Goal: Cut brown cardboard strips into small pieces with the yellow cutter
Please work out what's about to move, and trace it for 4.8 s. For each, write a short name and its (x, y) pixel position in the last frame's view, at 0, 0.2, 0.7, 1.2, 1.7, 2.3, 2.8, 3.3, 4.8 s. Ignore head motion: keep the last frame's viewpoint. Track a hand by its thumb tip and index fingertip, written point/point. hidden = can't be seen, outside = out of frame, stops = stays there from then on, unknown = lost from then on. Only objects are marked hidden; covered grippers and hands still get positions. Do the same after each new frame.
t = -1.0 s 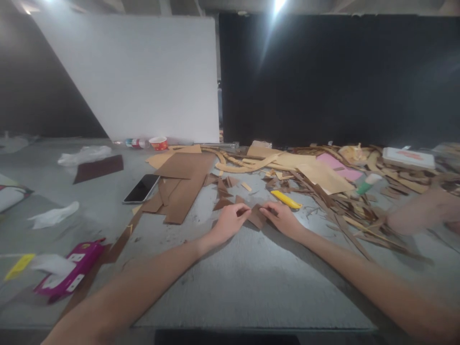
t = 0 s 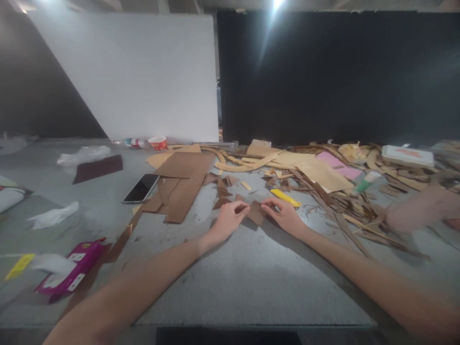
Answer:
left hand: (249, 209)/(250, 212) (250, 209)/(251, 209) (250, 207)/(253, 208) (254, 211)/(253, 214) (254, 212)/(252, 219) (252, 210)/(251, 220) (252, 207)/(249, 215) (251, 206)/(248, 214) (259, 216)/(254, 223)

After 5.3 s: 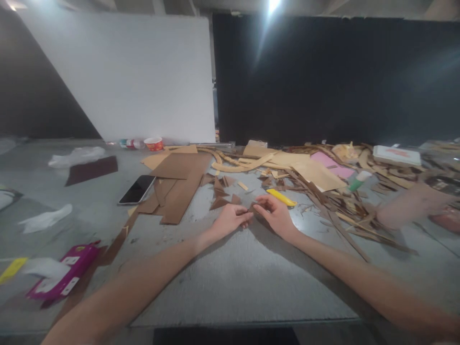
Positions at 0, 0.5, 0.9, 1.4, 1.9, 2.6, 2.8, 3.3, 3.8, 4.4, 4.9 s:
left hand: (257, 215)/(250, 223) (258, 215)/(250, 223) (254, 211)/(247, 222) (254, 212)/(248, 221) (250, 203)/(252, 218) (254, 210)/(252, 220) (254, 210)/(250, 222) (253, 210)/(249, 224) (254, 216)/(246, 231) (246, 228)/(253, 222) (253, 233)/(257, 219)
right hand: (255, 206)/(255, 202) (254, 207)/(255, 204) (251, 210)/(254, 212) (253, 206)/(258, 217) (257, 202)/(260, 211) (253, 206)/(260, 216) (253, 206)/(260, 216) (255, 207)/(258, 217) (254, 213)/(258, 219) (252, 213)/(257, 215) (275, 199)/(278, 191)

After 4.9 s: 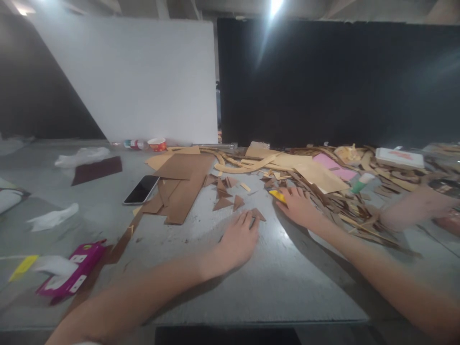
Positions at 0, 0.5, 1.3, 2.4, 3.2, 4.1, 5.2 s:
yellow cutter: (280, 197) (273, 207) (269, 220) (266, 221) (266, 218) (275, 228) (278, 199)
left hand: (256, 233)/(260, 219) (254, 224)/(257, 216) (254, 224)/(261, 214) (254, 225)/(259, 218) (253, 223)/(258, 215) stops
right hand: (278, 200)/(281, 192) (279, 216)/(271, 203) (274, 229)/(264, 212) (271, 228)/(263, 212) (270, 224)/(261, 210) (278, 232)/(269, 220) (273, 212)/(268, 206)

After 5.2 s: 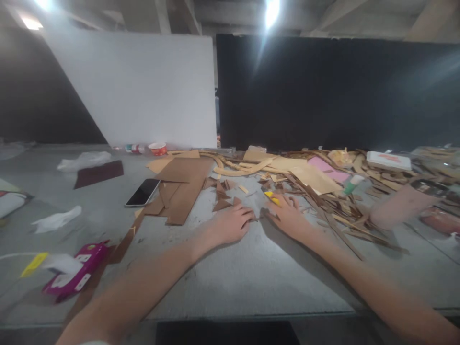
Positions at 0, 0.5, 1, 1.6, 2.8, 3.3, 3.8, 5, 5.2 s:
small brown cardboard piece: (252, 217) (253, 216) (252, 209) (249, 207) (249, 207) (238, 200) hidden hidden hidden
long brown cardboard strip: (188, 195) (188, 195) (188, 195) (191, 191) (194, 194) (210, 194) (237, 231) (241, 250) (242, 249)
left hand: (250, 222)/(255, 219) (250, 221)/(255, 218) (245, 213)/(254, 204) (197, 193)/(185, 188) (196, 182)/(193, 182) (215, 176)/(223, 181) (248, 203)/(259, 209) (264, 221)/(262, 225) (264, 220)/(265, 225)
right hand: (271, 213)/(266, 207) (271, 209)/(271, 211) (336, 183)/(344, 175) (306, 189)/(305, 184) (289, 198)/(282, 197) (238, 219)/(232, 203) (240, 194)/(235, 190) (263, 208)/(260, 206) (268, 204)/(262, 205)

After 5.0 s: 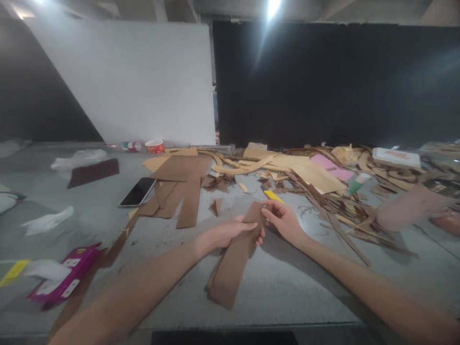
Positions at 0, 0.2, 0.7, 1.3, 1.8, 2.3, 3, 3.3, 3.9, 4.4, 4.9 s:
long brown cardboard strip: (238, 256) (238, 255) (240, 256) (239, 247) (242, 239) (244, 242) (242, 220) (232, 221) stops
left hand: (263, 224)/(262, 227) (263, 223)/(265, 227) (263, 223)/(264, 228) (263, 226)/(264, 227) (262, 227)/(267, 229) (265, 232)/(270, 237) (243, 203)/(247, 204) (249, 231)/(254, 231) (248, 229)/(256, 225) stops
right hand: (262, 209)/(259, 206) (267, 205)/(261, 205) (265, 206)/(264, 214) (267, 203)/(269, 214) (271, 200)/(271, 208) (270, 202)/(272, 207) (269, 209)/(273, 217) (268, 213)/(270, 219) (264, 224)/(268, 229) (267, 225)/(273, 233) (267, 226)/(272, 234)

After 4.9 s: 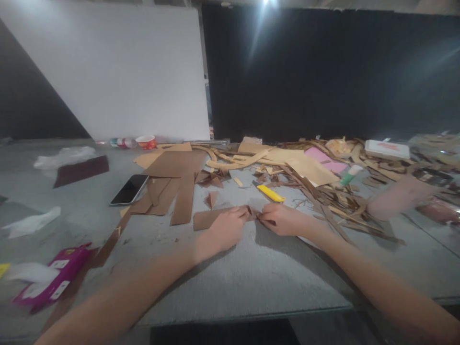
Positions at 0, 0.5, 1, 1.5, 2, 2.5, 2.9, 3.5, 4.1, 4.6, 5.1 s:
long brown cardboard strip: (225, 217) (225, 217) (225, 217) (225, 217) (224, 217) (225, 217) (225, 217) (242, 254) (276, 262) (277, 260) (279, 249)
left hand: (239, 225)/(251, 217) (240, 225)/(250, 218) (240, 225)/(251, 219) (238, 225)/(248, 221) (240, 230)/(254, 217) (242, 229)/(256, 217) (240, 229)/(255, 217) (236, 217)/(249, 218) (239, 223)/(254, 228) (239, 224)/(256, 226) (239, 227)/(250, 227)
right hand: (262, 220)/(267, 228) (261, 221)/(267, 229) (260, 222)/(265, 230) (261, 223)/(264, 231) (264, 226)/(266, 228) (263, 228)/(257, 214) (265, 228)/(266, 226) (260, 214)/(263, 209) (256, 216)/(255, 207) (258, 214)/(254, 207) (271, 197)/(269, 188)

